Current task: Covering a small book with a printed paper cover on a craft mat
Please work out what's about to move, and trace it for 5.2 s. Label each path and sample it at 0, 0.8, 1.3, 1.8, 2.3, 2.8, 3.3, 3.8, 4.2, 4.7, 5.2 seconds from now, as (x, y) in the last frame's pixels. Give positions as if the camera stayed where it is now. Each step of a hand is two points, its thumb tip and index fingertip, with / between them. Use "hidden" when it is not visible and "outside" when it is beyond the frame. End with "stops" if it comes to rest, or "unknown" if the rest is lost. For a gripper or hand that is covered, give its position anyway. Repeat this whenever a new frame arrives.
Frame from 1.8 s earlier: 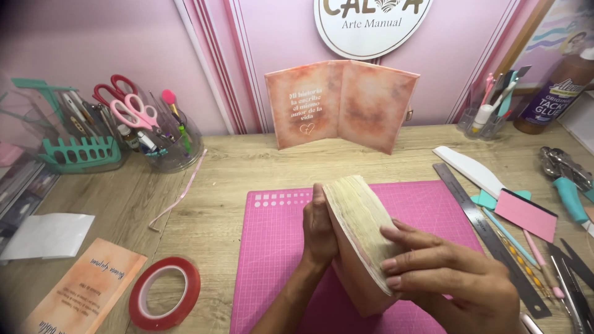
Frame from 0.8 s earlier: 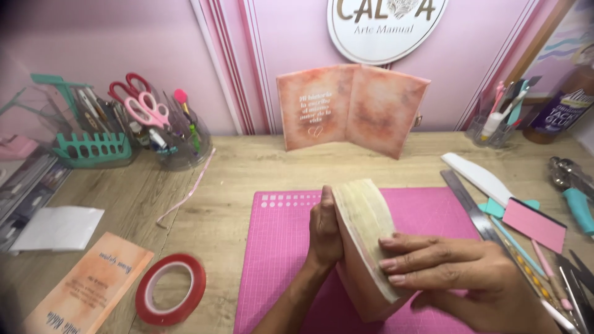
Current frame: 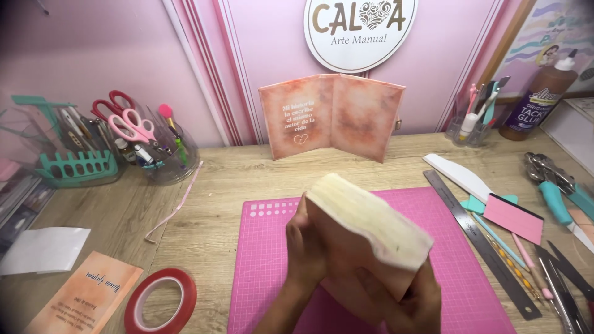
thick book with peach paper cover: (364, 243) (338, 256) (341, 255) (346, 255) (353, 255) (352, 252) (349, 252) (351, 261) (350, 260) (351, 258) (345, 247)
left hand: (316, 205)/(324, 216) (324, 237)/(284, 230) (316, 243)/(288, 215) (325, 312)/(351, 308) (331, 315)/(355, 310) (330, 315)/(353, 307) (328, 313)/(352, 308) (314, 292)/(345, 286) (317, 275)/(337, 274) (318, 273)/(335, 273) (317, 267)/(335, 264)
right hand: (364, 274)/(392, 234) (349, 271)/(339, 256) (359, 271)/(358, 251) (367, 273)/(360, 235) (411, 300)/(396, 268) (408, 322)/(409, 284) (407, 320)/(405, 298) (408, 296)/(399, 275) (390, 287)/(386, 263) (381, 273)/(378, 253) (359, 223)/(357, 221)

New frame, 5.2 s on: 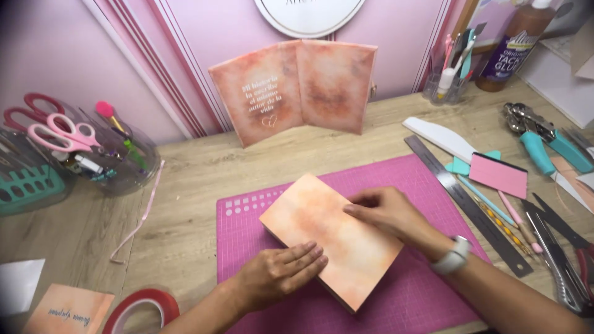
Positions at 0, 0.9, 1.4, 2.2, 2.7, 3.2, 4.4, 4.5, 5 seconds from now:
thick book with peach paper cover: (332, 240) (340, 249) (317, 230) (329, 239) (323, 245) (320, 239) stops
pink scraper card with black edge: (497, 175) (497, 175) (497, 175) (497, 175) (490, 173) (435, 220) (358, 276) stops
left hand: (306, 267)/(325, 260) (325, 282)/(317, 257) (275, 222)/(286, 201) (301, 181)/(298, 210) (323, 193)/(310, 210) (329, 193)/(304, 173) (330, 186)/(313, 189) stops
right hand: (344, 211)/(342, 207) (360, 231)/(346, 235) (329, 261)/(331, 226) (339, 223)/(327, 198) (480, 179)/(484, 145) (445, 211)/(440, 218) (376, 275)/(357, 267) (374, 274)/(356, 266) (373, 268)/(357, 270)

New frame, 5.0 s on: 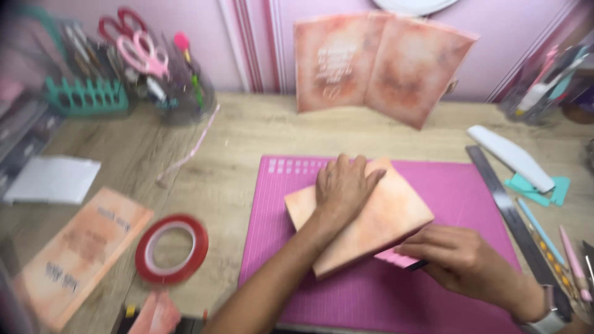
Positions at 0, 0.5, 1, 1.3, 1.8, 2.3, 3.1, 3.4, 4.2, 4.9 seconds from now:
pink scraper card with black edge: (401, 257) (451, 232) (453, 238) (445, 239) (371, 269) (337, 284) (337, 280) (339, 280) (452, 236) (476, 227)
left hand: (382, 172)/(363, 169) (405, 208)/(360, 169) (407, 207)/(362, 168) (408, 210)/(360, 175) (404, 207)/(357, 170) (402, 207)/(357, 168) (404, 208)/(359, 171) (405, 207)/(358, 170) (408, 210)/(360, 175) (409, 211)/(361, 176)
right hand: (417, 256)/(398, 254) (443, 232)/(454, 219) (449, 245)/(457, 229) (437, 246)/(446, 230) (373, 275)/(374, 260) (338, 289)/(340, 279) (336, 283)/(333, 275) (339, 283)/(335, 272) (444, 239)/(446, 228) (463, 227)/(471, 215)

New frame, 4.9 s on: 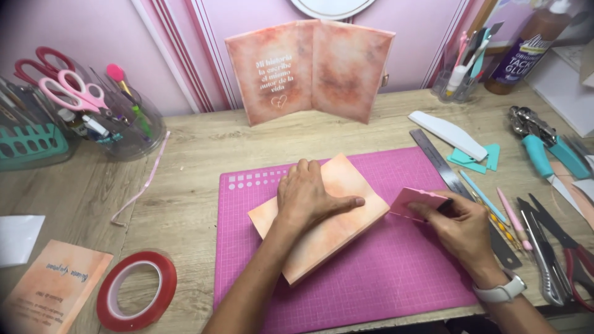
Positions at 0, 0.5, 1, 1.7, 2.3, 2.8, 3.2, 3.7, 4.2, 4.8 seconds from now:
pink scraper card with black edge: (418, 204) (423, 202) (342, 253) (300, 271) (292, 281) (408, 213) (433, 199) (443, 209) (455, 221) (455, 221)
left hand: (363, 201)/(316, 176) (361, 200)/(315, 175) (356, 186)/(316, 171) (356, 187)/(317, 173) (356, 189)/(316, 174) (358, 189)/(319, 173) (365, 191)/(323, 175) (306, 203)/(294, 194) (292, 198)/(289, 192) (257, 180)/(262, 167)
right hand: (413, 206)/(418, 194) (423, 205)/(428, 190) (349, 257)/(346, 243) (308, 275)/(307, 268) (294, 288)/(291, 277) (407, 221)/(415, 202) (429, 199)/(434, 182) (408, 200)/(391, 177) (326, 197)/(317, 177) (392, 154)/(382, 134)

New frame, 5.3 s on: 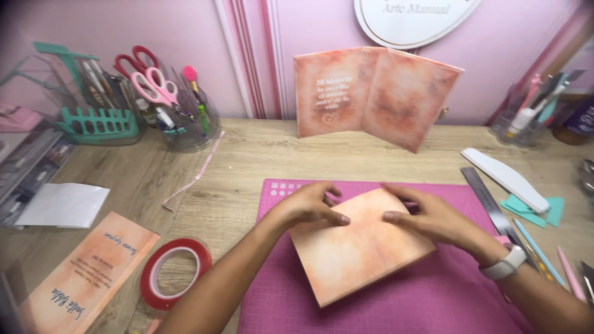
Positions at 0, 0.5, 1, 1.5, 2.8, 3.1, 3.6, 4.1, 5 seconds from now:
thick book with peach paper cover: (362, 245) (361, 241) (361, 244) (379, 251) (389, 249) (375, 270) (377, 271) (366, 273) (366, 277)
left hand: (346, 223)/(341, 197) (344, 219)/(342, 207) (364, 222)/(351, 219) (383, 223)/(372, 190) (386, 268)/(352, 228) (358, 265)/(367, 249) (354, 300)/(357, 270) (314, 329)/(304, 319) outside
right hand: (385, 216)/(383, 185) (375, 201)/(383, 177) (382, 189)/(386, 169) (447, 164)/(422, 145) (412, 192)/(389, 188) (433, 258)/(407, 255) (438, 308)/(416, 307) (353, 331)/(338, 301) (379, 268)/(363, 234)

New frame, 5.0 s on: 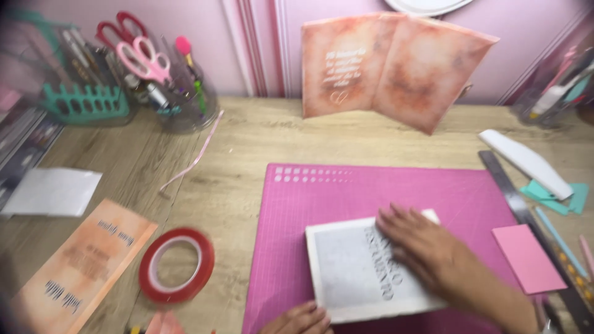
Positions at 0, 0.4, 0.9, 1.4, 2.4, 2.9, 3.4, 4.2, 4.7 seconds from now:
thick book with peach paper cover: (379, 266) (376, 262) (374, 255) (378, 262) (374, 253) (373, 256) (373, 256) (373, 256) (383, 260)
left hand: outside/(330, 323) (350, 304)/(361, 294) (352, 309)/(365, 295) (369, 303)/(388, 264) unknown
right hand: (394, 258)/(377, 222) (400, 282)/(379, 243) (410, 291)/(378, 268) (417, 305)/(387, 284) (387, 280)/(367, 248) (386, 225)/(372, 209) (308, 228)/(307, 229) (348, 227)/(335, 225) (407, 212)/(402, 212)

